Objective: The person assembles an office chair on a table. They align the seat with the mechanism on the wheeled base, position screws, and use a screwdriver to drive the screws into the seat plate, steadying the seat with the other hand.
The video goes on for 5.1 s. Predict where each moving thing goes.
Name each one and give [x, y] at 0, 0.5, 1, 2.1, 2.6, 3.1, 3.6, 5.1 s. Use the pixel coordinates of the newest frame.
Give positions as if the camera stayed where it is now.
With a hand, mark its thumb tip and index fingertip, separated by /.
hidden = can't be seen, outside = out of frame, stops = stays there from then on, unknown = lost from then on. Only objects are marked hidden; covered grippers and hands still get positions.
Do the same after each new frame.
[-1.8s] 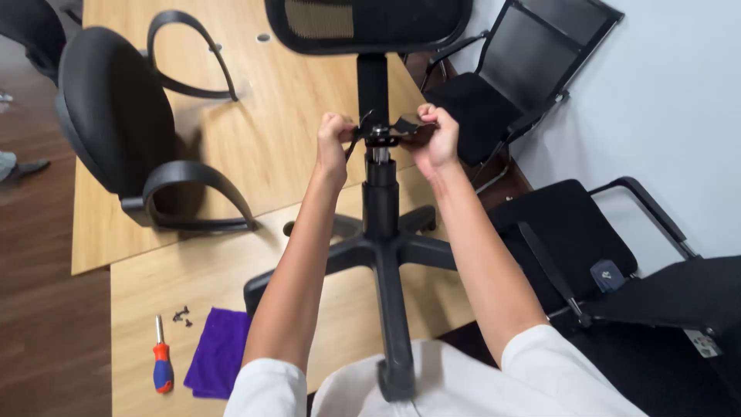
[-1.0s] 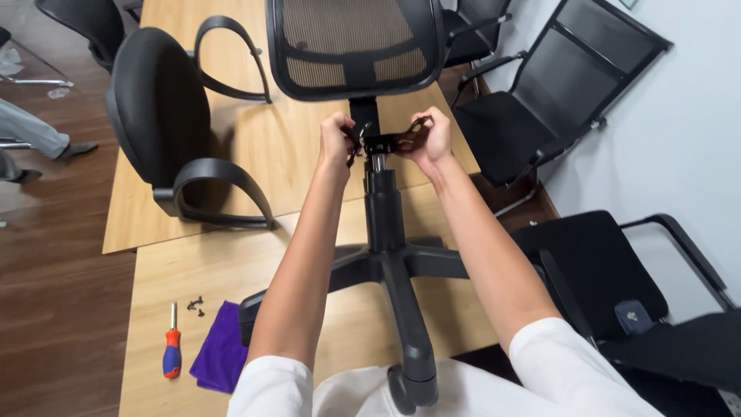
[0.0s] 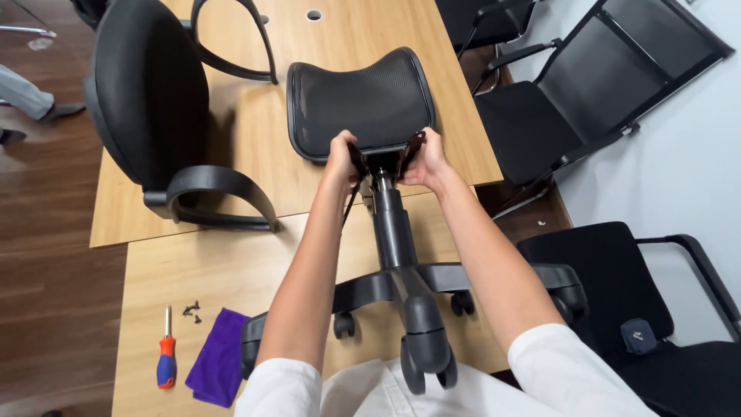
black chair seat with armrests: [150, 98] [150, 98] [150, 98] [153, 112] [163, 147] [178, 175] [187, 159] [154, 154]
left hand: [353, 135]/[359, 151] [333, 137]/[338, 148] [244, 191]/[269, 179] [220, 178]/[196, 154] [257, 195]/[226, 176] [227, 214]/[238, 222] [239, 192]/[248, 187] [155, 183]/[162, 182]
right hand: [420, 126]/[397, 147] [431, 122]/[415, 127] [341, 163]/[323, 158] [262, 187]/[276, 165] [242, 187]/[254, 165] [230, 199]/[235, 178] [227, 197]/[233, 177] [150, 131]/[143, 97]

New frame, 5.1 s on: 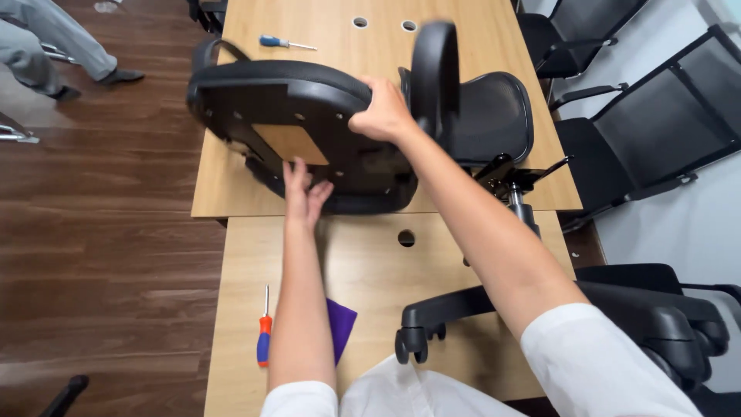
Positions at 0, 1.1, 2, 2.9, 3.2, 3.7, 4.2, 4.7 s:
black chair seat with armrests: [307, 137] [433, 108] [519, 143] [531, 114] [532, 110] [526, 106] [534, 119] [541, 132]
left hand: [304, 164]/[289, 163] [359, 135]/[335, 102] [457, 145]/[450, 100] [494, 114]/[483, 91] [492, 89]/[490, 39] [468, 79]/[481, 42] [471, 98]/[494, 70] [479, 124]/[509, 95]
right hand: [357, 118]/[353, 86] [527, 75]/[518, 48] [592, 146]/[595, 118] [574, 135]/[567, 123] [559, 144]/[567, 118] [555, 161]/[603, 97] [552, 159]/[623, 91] [562, 148]/[618, 106]

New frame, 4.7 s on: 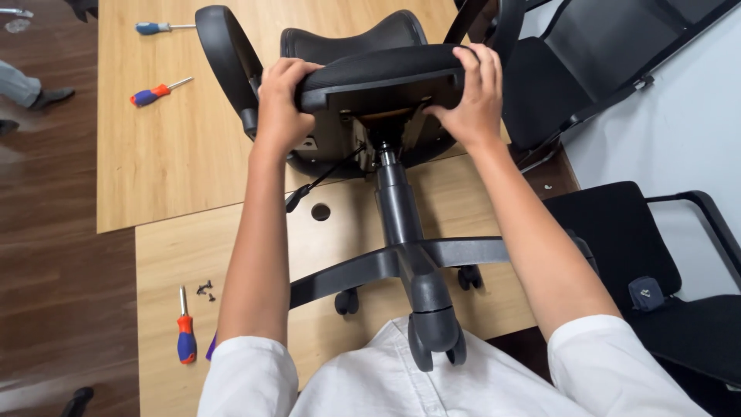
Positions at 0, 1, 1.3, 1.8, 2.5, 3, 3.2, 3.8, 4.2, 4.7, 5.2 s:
black chair seat with armrests: [380, 102] [378, 105] [379, 103] [374, 101] [367, 99] [368, 98] [368, 102] [384, 28] [353, 43] [356, 71] [355, 69]
left hand: [300, 114]/[318, 72] [298, 100]/[320, 60] [300, 108]/[322, 66] [301, 109]/[320, 65] [289, 127]/[241, 90] [325, 175]/[308, 169] [324, 176]/[304, 166] [293, 100]/[251, 71] [243, 93]/[194, 48] [262, 102]/[228, 77] [267, 80]/[262, 72]
right hand: [424, 109]/[457, 49] [423, 118]/[451, 46] [424, 115]/[456, 50] [411, 111]/[433, 33] [334, 102]/[336, 54] [320, 97]/[314, 57] [328, 97]/[326, 59] outside [403, 21]/outside [437, 70]/[456, 17] [392, 54]/outside

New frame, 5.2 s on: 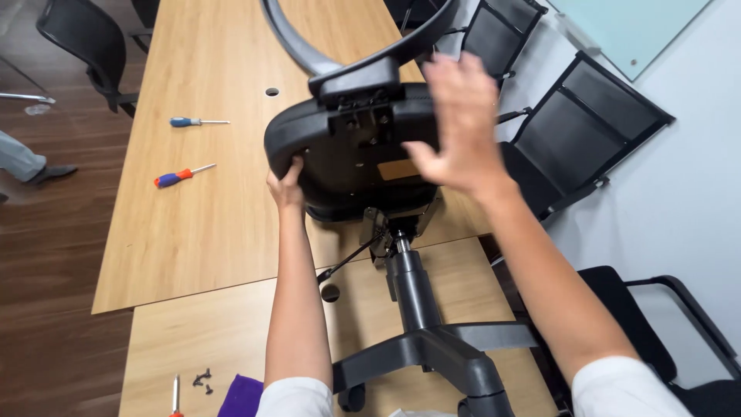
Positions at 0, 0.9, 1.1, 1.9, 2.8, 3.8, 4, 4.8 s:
black chair seat with armrests: [370, 151] [423, 157] [436, 155] [404, 148] [394, 164] [387, 155] [392, 155] [389, 167]
left hand: [297, 155]/[292, 148] [353, 202]/[323, 168] [359, 192]/[337, 157] [357, 145]/[358, 109] [361, 153]/[371, 125] [323, 108]/[312, 82] [322, 127]/[307, 121] [319, 165]/[297, 153]
right hand: [411, 142]/[433, 66] [356, 141]/[342, 124] [375, 131]/[367, 111] [459, 134]/[477, 98] [453, 158]/[468, 124] [465, 147]/[475, 121] [469, 155]/[487, 136] [457, 160]/[474, 144]

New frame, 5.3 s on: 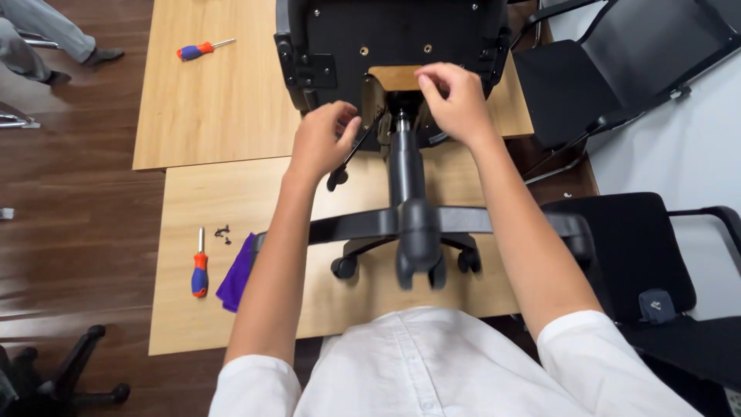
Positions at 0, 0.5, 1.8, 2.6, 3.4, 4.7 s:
orange and blue screwdriver: [200, 265] [200, 265] [200, 265] [217, 257] [219, 197] [227, 168]
left hand: [358, 120]/[353, 113] [345, 170]/[341, 176] [195, 247]/[189, 248] [223, 262]/[218, 258] [210, 202]/[209, 200] [188, 190]/[170, 181]
right hand: [420, 77]/[418, 73] [420, 144]/[421, 161] [209, 223]/[214, 212] [181, 221]/[188, 217] [225, 208]/[232, 195] [231, 181]/[238, 164]

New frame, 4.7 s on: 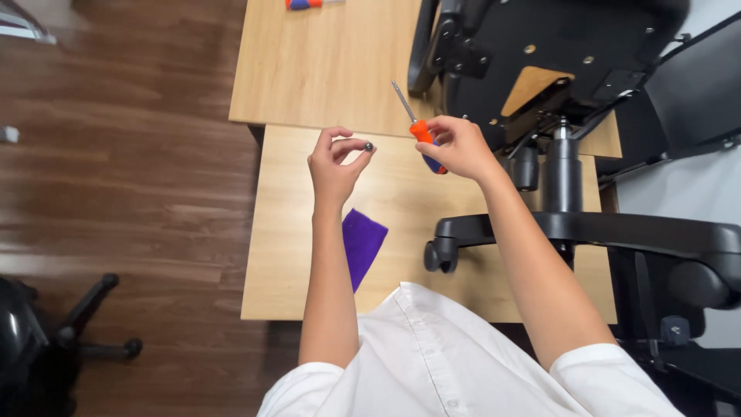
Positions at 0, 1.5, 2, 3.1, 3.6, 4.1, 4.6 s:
orange and blue screwdriver: [423, 133] [456, 151] [481, 155] [509, 125] [557, 89] [702, 123] outside
small black screw: [368, 147] [395, 147] [440, 114] [482, 84] [513, 58] [531, 22] [569, 14]
left hand: [371, 149]/[352, 136] [401, 148]/[389, 133] [443, 116]/[439, 100] [484, 87]/[484, 72] [521, 63]/[513, 40] [530, 29]/[529, 11] [575, 23]/[563, 11]
right hand: [419, 148]/[422, 131] [448, 161]/[448, 149] [473, 158]/[468, 160] [503, 128]/[484, 130] [532, 94]/[512, 96] [666, 115]/[635, 124] [714, 118]/[687, 118]

